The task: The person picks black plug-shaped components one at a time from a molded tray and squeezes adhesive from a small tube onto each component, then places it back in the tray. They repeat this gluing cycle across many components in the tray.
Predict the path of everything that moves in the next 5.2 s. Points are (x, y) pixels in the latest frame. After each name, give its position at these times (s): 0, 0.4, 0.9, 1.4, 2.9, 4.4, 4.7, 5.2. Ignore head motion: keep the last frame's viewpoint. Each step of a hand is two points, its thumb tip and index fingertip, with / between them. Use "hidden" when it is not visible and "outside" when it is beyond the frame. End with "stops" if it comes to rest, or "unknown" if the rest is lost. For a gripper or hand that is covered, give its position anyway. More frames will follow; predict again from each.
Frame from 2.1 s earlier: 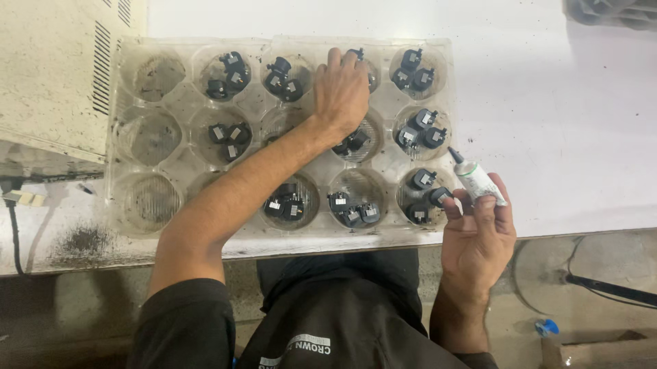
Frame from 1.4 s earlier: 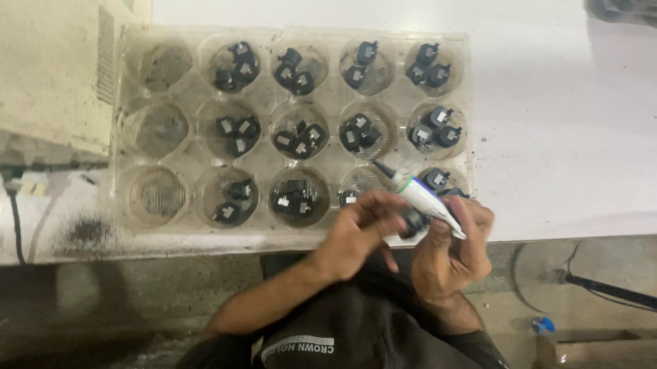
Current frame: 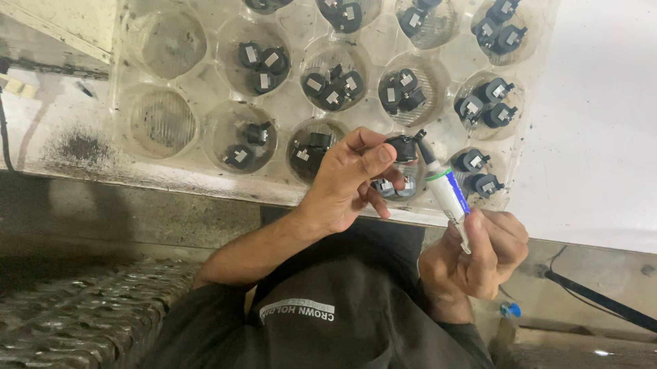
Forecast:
white and blue adhesive tube: (448, 194) (447, 193) (445, 194) (466, 187) (442, 196) (442, 195) (441, 200) (492, 189)
black plug-shaped component: (401, 149) (400, 147) (402, 146) (429, 40) (443, 24) stops
black plug-shaped component: (414, 21) (414, 21) (414, 21) hidden (396, 129) (399, 154) (398, 156) (419, 21)
left hand: (383, 151)/(388, 149) (381, 150)/(387, 150) (383, 149)/(390, 153) (436, 53)/(429, 27) (377, 150)/(390, 110) (382, 159)/(385, 156) (380, 155)/(383, 161) (405, 33)/(425, 14)
right hand: (461, 217)/(474, 218) (458, 214)/(472, 215) (455, 215)/(466, 214) (475, 209)/(491, 203) (453, 212)/(469, 211) (450, 214)/(462, 216) (450, 219)/(460, 218) (503, 212)/(512, 206)

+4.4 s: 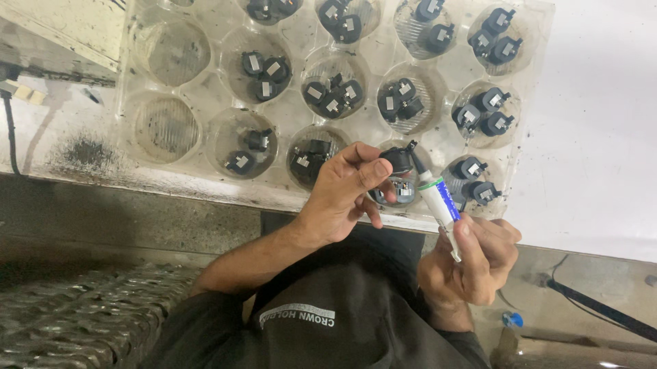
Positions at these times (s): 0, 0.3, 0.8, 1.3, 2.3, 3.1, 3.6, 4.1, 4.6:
white and blue adhesive tube: (439, 202) (438, 206) (490, 196) (545, 191) (441, 206) (438, 205) (442, 200) (437, 207) (528, 215)
black plug-shaped component: (396, 161) (395, 164) (416, 33) stops
black plug-shaped component: (410, 108) (410, 108) (410, 108) (403, 116) (385, 139) (393, 144) (396, 161) (392, 162) (420, 110)
black plug-shaped component: (403, 89) (403, 89) (403, 89) (403, 89) (403, 89) (403, 89) (403, 89) (403, 89) (406, 111)
left hand: (380, 165)/(384, 163) (379, 162)/(381, 168) (404, 43)/(423, 25) (408, 105)/(409, 96) (368, 160)/(376, 117) (379, 163)/(390, 126) (378, 164)/(384, 162) (373, 158)/(381, 169) (410, 106)/(420, 100)
right hand: (447, 221)/(459, 223) (447, 225)/(457, 225) (501, 219)/(509, 213) (557, 214)/(563, 187) (458, 225)/(474, 225) (453, 228)/(464, 224) (456, 223)/(467, 222) (452, 228)/(461, 224) (542, 242)/(554, 226)

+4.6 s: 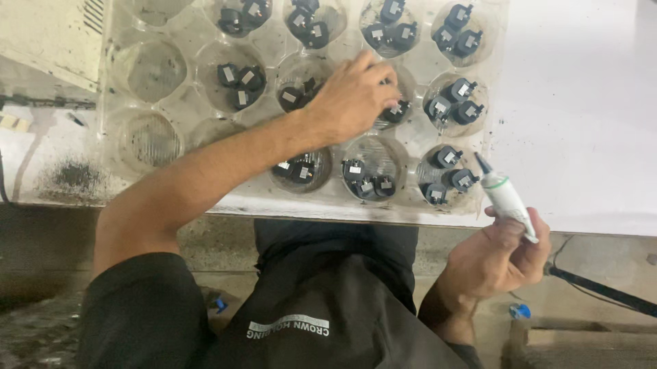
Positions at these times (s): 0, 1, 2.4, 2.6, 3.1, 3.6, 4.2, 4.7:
white and blue adhesive tube: (505, 199) (439, 187) (421, 200) (419, 202) (480, 182) (496, 172) (439, 191) (412, 193)
black plug-shaped component: (376, 107) (382, 155) (366, 161) (366, 162) (384, 80) stops
black plug-shaped component: (361, 103) (361, 103) (361, 103) (361, 103) hidden hidden (380, 162) (358, 141)
left hand: (385, 105)/(395, 100) (372, 176)/(380, 143) (359, 168)/(364, 163) (357, 167)/(365, 163) (381, 98)/(379, 83) (377, 104)/(362, 84) (371, 185)/(377, 146) (351, 166)/(353, 122)
right hand: (521, 223)/(531, 208) (448, 210)/(461, 209) (431, 217)/(437, 222) (429, 219)/(434, 225) (492, 205)/(507, 192) (504, 192)/(511, 166) (453, 214)/(467, 198) (433, 214)/(437, 210)

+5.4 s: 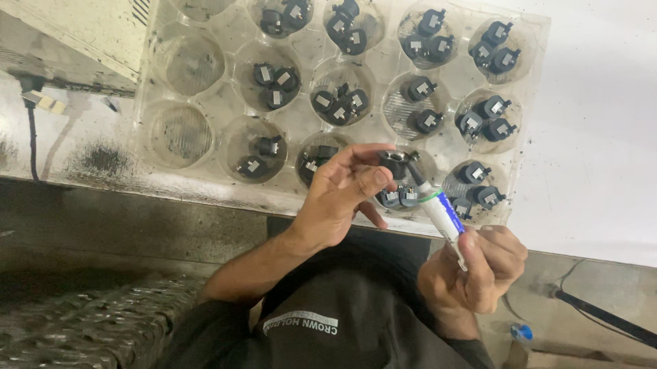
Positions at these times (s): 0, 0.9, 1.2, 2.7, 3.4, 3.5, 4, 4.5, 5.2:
white and blue adhesive tube: (441, 214) (439, 212) (429, 214) (462, 203) (431, 208) (431, 211) (432, 215) (440, 210) (433, 207)
black plug-shaped component: (393, 164) (392, 170) (389, 165) (400, 122) stops
black plug-shaped component: (409, 196) (409, 196) hidden (402, 183) (385, 151) (386, 152) (388, 157) (396, 171) (392, 171)
left hand: (377, 174)/(389, 149) (379, 176)/(381, 168) (371, 163)/(376, 173) (398, 202)/(404, 170) (375, 175)/(381, 133) (375, 174)/(382, 135) (375, 175)/(385, 143) (382, 177)/(385, 165) (378, 175)/(382, 167)
right hand: (461, 231)/(467, 237) (455, 232)/(461, 232) (446, 233)/(452, 229) (463, 222)/(486, 210) (444, 229)/(455, 216) (444, 231)/(456, 219) (447, 230)/(457, 223) (455, 230)/(467, 221) (447, 226)/(458, 216)

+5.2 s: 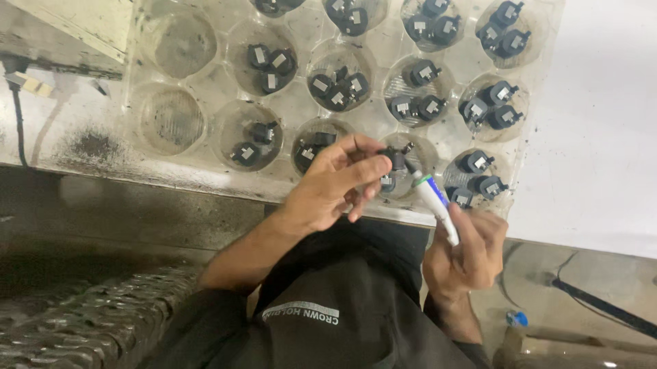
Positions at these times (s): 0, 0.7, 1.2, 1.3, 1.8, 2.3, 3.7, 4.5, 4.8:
white and blue adhesive tube: (433, 197) (520, 182) (472, 176) (459, 164) (433, 187) (433, 193) (484, 192) (452, 195) (456, 189)
black plug-shaped component: (392, 159) (413, 173) stops
black plug-shaped component: hidden hidden (446, 229) (438, 221) (385, 124) (386, 131) (403, 154) (403, 147) (403, 147)
black plug-shaped component: (386, 182) (386, 182) (386, 182) (386, 182) (386, 182) (386, 182) hidden (432, 233) (411, 190)
left hand: (378, 163)/(382, 155) (381, 158)/(390, 144) (432, 250)/(445, 217) (425, 237)/(438, 196) (377, 151)/(381, 104) (378, 154)/(382, 111) (391, 174)/(394, 155) (424, 239)/(430, 211) (405, 212)/(412, 178)
right hand: (447, 216)/(459, 206) (530, 202)/(532, 182) (484, 192)/(487, 171) (476, 188)/(485, 165) (450, 209)/(465, 200) (447, 211)/(461, 204) (494, 214)/(508, 202) (461, 217)/(475, 205) (463, 213)/(480, 206)

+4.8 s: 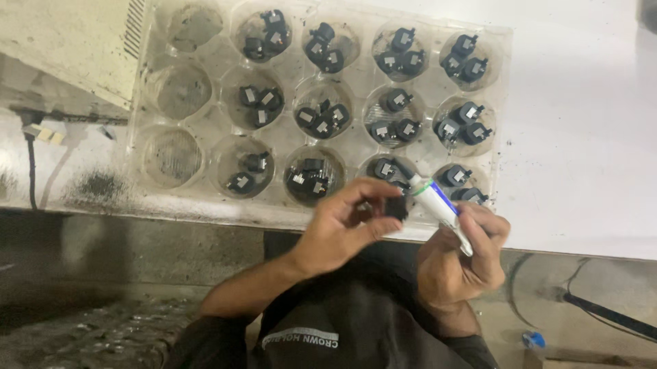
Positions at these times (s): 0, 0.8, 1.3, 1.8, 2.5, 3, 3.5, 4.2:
white and blue adhesive tube: (436, 203) (421, 222) (429, 222) (426, 222) (509, 194) (500, 189) (459, 189) (418, 202)
black plug-shaped component: (395, 207) (372, 166) (378, 184) (378, 185) (370, 194) stops
black plug-shaped component: (323, 33) hidden hidden hidden hidden (332, 30) (438, 239) (357, 150)
left hand: (392, 229)/(395, 196) (362, 186)/(366, 149) (366, 188)/(368, 181) (365, 187)/(367, 189) (343, 104)/(367, 91) (337, 34)/(328, 24) (425, 256)/(426, 233) (360, 172)/(362, 131)
right hand: (446, 225)/(460, 217) (438, 241)/(440, 246) (443, 237)/(449, 247) (443, 241)/(441, 246) (524, 209)/(531, 192) (511, 204)/(515, 183) (471, 206)/(484, 186) (437, 219)/(447, 217)

